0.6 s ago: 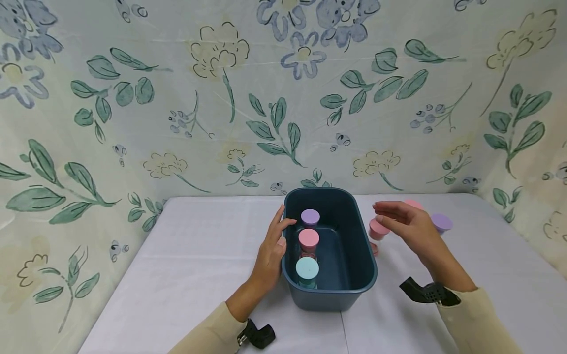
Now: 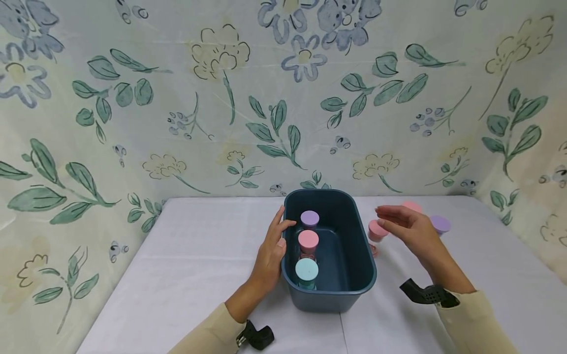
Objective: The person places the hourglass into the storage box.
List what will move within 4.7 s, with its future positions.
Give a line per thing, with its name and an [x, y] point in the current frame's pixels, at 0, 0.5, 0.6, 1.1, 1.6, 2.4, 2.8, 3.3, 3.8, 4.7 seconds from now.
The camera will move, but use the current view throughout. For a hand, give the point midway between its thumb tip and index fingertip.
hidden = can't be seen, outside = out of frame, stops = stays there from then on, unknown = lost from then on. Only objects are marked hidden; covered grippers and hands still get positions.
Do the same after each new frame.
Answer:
large pink hourglass: [375, 238] [375, 238] [375, 238] [375, 239] [375, 237] [376, 235] [376, 232] [378, 232] [382, 230] [390, 223]
right hand: [384, 215] [380, 222] [379, 224] [378, 227] [379, 226] [378, 221] [383, 219] [385, 217] [388, 215] [400, 208]

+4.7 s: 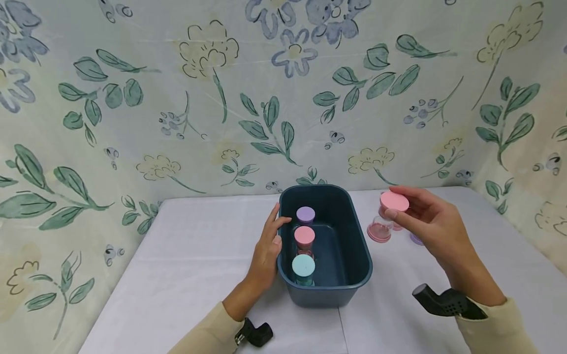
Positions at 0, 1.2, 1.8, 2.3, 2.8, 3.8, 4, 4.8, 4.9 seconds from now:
large pink hourglass: [386, 217] [377, 235] [361, 241] [350, 245] [344, 252] [331, 260] [330, 261] [331, 268] [331, 268]
right hand: [396, 202] [392, 221] [371, 229] [358, 232] [348, 239] [334, 249] [333, 251] [332, 260] [332, 261]

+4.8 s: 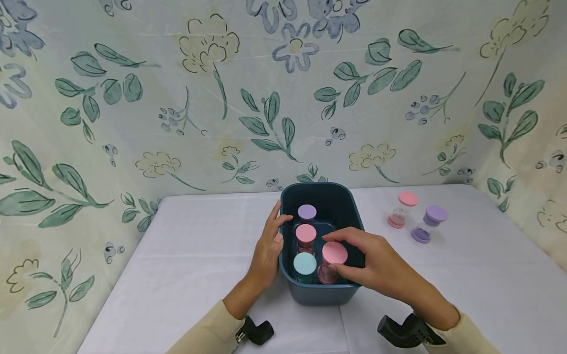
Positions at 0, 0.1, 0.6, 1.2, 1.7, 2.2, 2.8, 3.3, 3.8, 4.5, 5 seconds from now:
right hand: [333, 256] [333, 257] [333, 257] [332, 257] [332, 259] [331, 261] [331, 263] [331, 264] [331, 261] [330, 252] [341, 241]

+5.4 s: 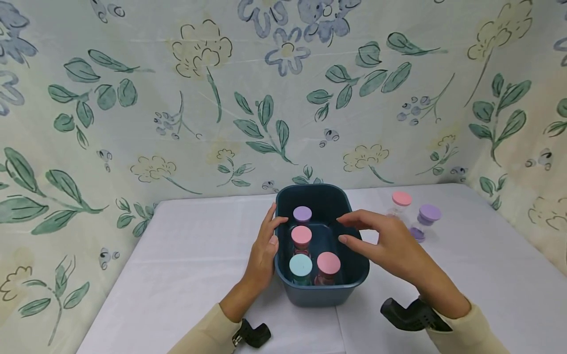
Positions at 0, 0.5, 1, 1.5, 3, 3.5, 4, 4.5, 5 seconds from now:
right hand: [345, 231] [362, 219] [379, 207] [395, 196] [429, 191] [432, 191] [435, 194] [435, 197] [437, 200]

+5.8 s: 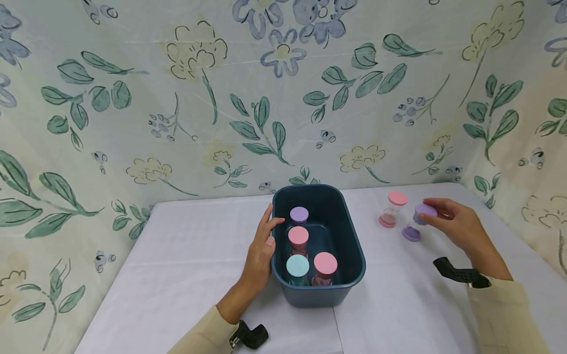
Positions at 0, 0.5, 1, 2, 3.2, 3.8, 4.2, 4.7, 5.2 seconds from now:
large purple hourglass: [418, 222] [419, 223] [419, 223] [419, 222] [419, 216] [416, 213] [409, 212] [400, 211] [394, 208]
right hand: [428, 207] [428, 210] [429, 210] [428, 209] [427, 201] [424, 199] [418, 198] [407, 198] [403, 194]

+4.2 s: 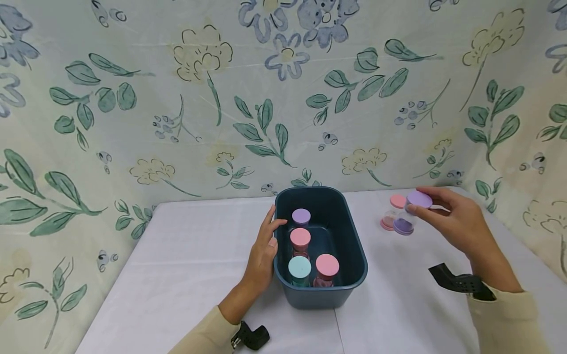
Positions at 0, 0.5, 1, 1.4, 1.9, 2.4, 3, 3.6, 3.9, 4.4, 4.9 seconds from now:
large purple hourglass: [411, 213] [402, 213] [396, 209] [397, 208] [393, 207] [389, 205] [379, 202] [370, 201] [363, 203] [349, 209] [342, 213]
right hand: [419, 200] [409, 199] [404, 196] [405, 194] [399, 193] [395, 190] [386, 186] [377, 187] [369, 189] [355, 194] [348, 198]

